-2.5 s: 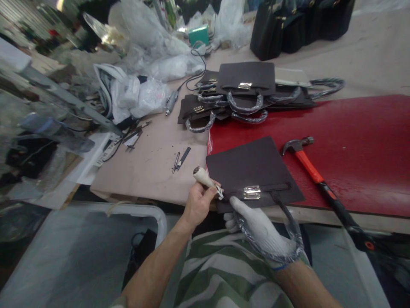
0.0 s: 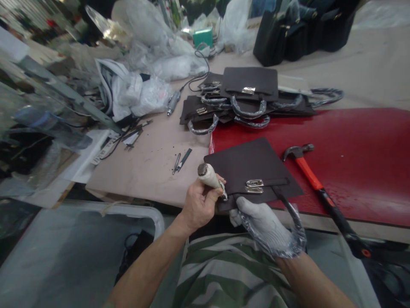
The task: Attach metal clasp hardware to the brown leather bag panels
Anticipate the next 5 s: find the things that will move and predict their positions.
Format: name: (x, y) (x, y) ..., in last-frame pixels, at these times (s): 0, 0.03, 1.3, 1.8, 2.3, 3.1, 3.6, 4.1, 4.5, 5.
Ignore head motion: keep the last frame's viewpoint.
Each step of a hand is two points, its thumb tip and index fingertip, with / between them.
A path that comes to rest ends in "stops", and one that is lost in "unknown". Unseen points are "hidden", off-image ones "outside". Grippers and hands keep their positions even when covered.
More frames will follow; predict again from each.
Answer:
brown leather bag panel with handle: (251, 173) (252, 171) (246, 160) (246, 160) (246, 160) (244, 159) (241, 179) (239, 183) (238, 186) (235, 184)
claw hammer with orange and black handle: (321, 190) (321, 190) (318, 187) (382, 187) (364, 190) (345, 192) stops
white tape-wrapped punch: (211, 179) (212, 176) (225, 175) (227, 172) (227, 173) (223, 177) (235, 175) (230, 182) (243, 180) (238, 183)
left hand: (221, 187)/(222, 182) (221, 185)/(223, 179) (227, 181)/(228, 177) (227, 181)/(227, 180) (227, 182)/(228, 179) (229, 181)/(228, 176) (246, 181)/(241, 176) (241, 189)/(240, 188) (257, 190)/(254, 187) (252, 194)/(250, 189)
right hand: (237, 196)/(231, 197) (237, 193)/(232, 195) (320, 190)/(326, 187) (362, 182)/(334, 179) unknown

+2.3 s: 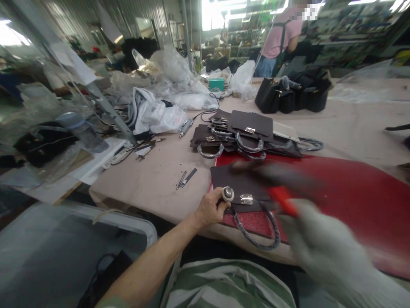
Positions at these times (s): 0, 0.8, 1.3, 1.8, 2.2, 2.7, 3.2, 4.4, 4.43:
brown leather bag panel with handle: (243, 188) (243, 186) (239, 203) (237, 206) (236, 208) (233, 207) (230, 205) (225, 198) (225, 196)
claw hammer with orange and black handle: (336, 225) (326, 228) stops
white tape-wrapped punch: (227, 196) (223, 198) (234, 198) (229, 204) (241, 203) (237, 205) (239, 203) (240, 195) (241, 190)
left hand: (227, 204)/(228, 201) (229, 203)/(228, 199) (244, 204)/(239, 200) (239, 211)/(237, 211) (253, 213)/(250, 211) (248, 216)/(247, 212) (252, 213)/(248, 211) (248, 205)/(248, 201) (248, 203)/(248, 198)

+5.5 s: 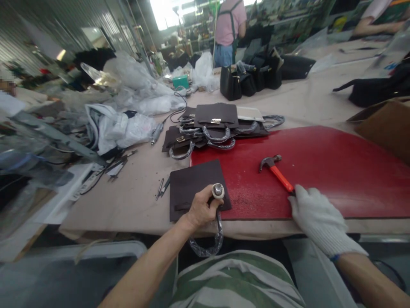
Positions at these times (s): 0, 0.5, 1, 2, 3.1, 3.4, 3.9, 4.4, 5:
brown leather bag panel with handle: (199, 188) (199, 188) (199, 188) (198, 188) (215, 182) stops
claw hammer with orange and black handle: (295, 194) (320, 200) (282, 222) (281, 191) stops
white tape-wrapped punch: (218, 192) (220, 190) (222, 194) (168, 174) (149, 192) stops
left hand: (220, 199)/(221, 196) (220, 199)/(221, 197) (219, 200)/(222, 196) (175, 176)/(176, 177) (200, 203)/(203, 203) (193, 205)/(202, 208) (193, 207)/(204, 205) (168, 185)/(166, 184) (167, 182)/(165, 182)
right hand: (293, 195)/(298, 192) (295, 194)/(288, 195) (277, 219)/(287, 227) (226, 208)/(221, 194) (243, 194)/(232, 190) (243, 194)/(234, 196) (243, 196)/(234, 198) (231, 198)/(228, 190) (231, 200)/(228, 191)

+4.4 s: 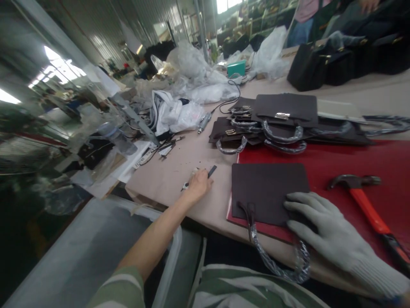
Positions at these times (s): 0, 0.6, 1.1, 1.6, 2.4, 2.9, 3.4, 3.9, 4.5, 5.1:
flat dark metal punch: (211, 173) (208, 173) (217, 179) (252, 195) (261, 199) (262, 198) (265, 200) (273, 205) (260, 201) (267, 199)
left hand: (208, 179)/(207, 177) (210, 176)/(207, 175) (219, 183)/(217, 179) (253, 200)/(254, 196) (260, 203)/(265, 202) (261, 203)/(266, 203) (263, 205)/(268, 204) (266, 208)/(272, 206) (260, 205)/(265, 204) (266, 204)/(270, 202)

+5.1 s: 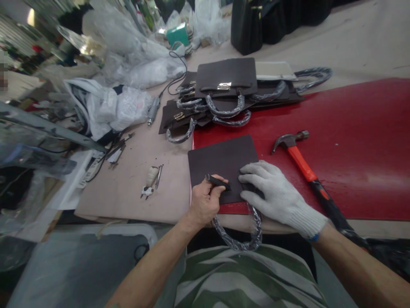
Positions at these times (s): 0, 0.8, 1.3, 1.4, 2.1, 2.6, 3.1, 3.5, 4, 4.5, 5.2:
claw hammer with orange and black handle: (315, 184) (315, 184) (334, 186) (341, 193) (317, 230) (333, 215) (266, 182) (268, 185) stops
flat dark metal punch: (218, 181) (222, 178) (226, 176) (227, 176) (232, 177) (232, 177) (217, 175) (204, 179) (209, 182) (213, 182) (216, 181)
left hand: (221, 185)/(224, 182) (224, 185)/(228, 181) (226, 185)/(230, 183) (227, 185)/(230, 183) (229, 187)/(232, 185) (229, 187)/(233, 185) (221, 180)/(224, 178) (209, 183)/(211, 179) (213, 185)/(217, 184) (217, 185)/(221, 185) (219, 186)/(222, 185)
right hand: (243, 190)/(240, 180) (282, 180)/(283, 171) (315, 175)/(310, 172) (320, 175)/(318, 178) (302, 216)/(315, 221) (291, 204)/(308, 222) (248, 176)/(255, 179) stops

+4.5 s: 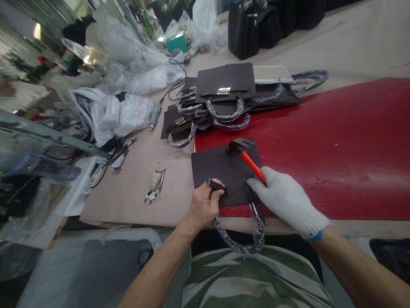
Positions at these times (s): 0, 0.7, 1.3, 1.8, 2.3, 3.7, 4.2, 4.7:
claw hammer with orange and black handle: (270, 187) (271, 190) (346, 239) hidden hidden (276, 189) hidden hidden
flat dark metal punch: (216, 186) (218, 186) (223, 187) (225, 187) (226, 186) (179, 179) stops
left hand: (220, 189)/(224, 188) (222, 189)/(225, 188) (225, 192)/(228, 190) (226, 192)/(229, 188) (226, 192)/(229, 188) (199, 181)/(195, 183) (175, 179)/(175, 177) (163, 182)/(166, 180)
right hand: (251, 179)/(258, 183) (252, 179)/(260, 183) (295, 201)/(293, 197) (320, 240)/(325, 237) unknown

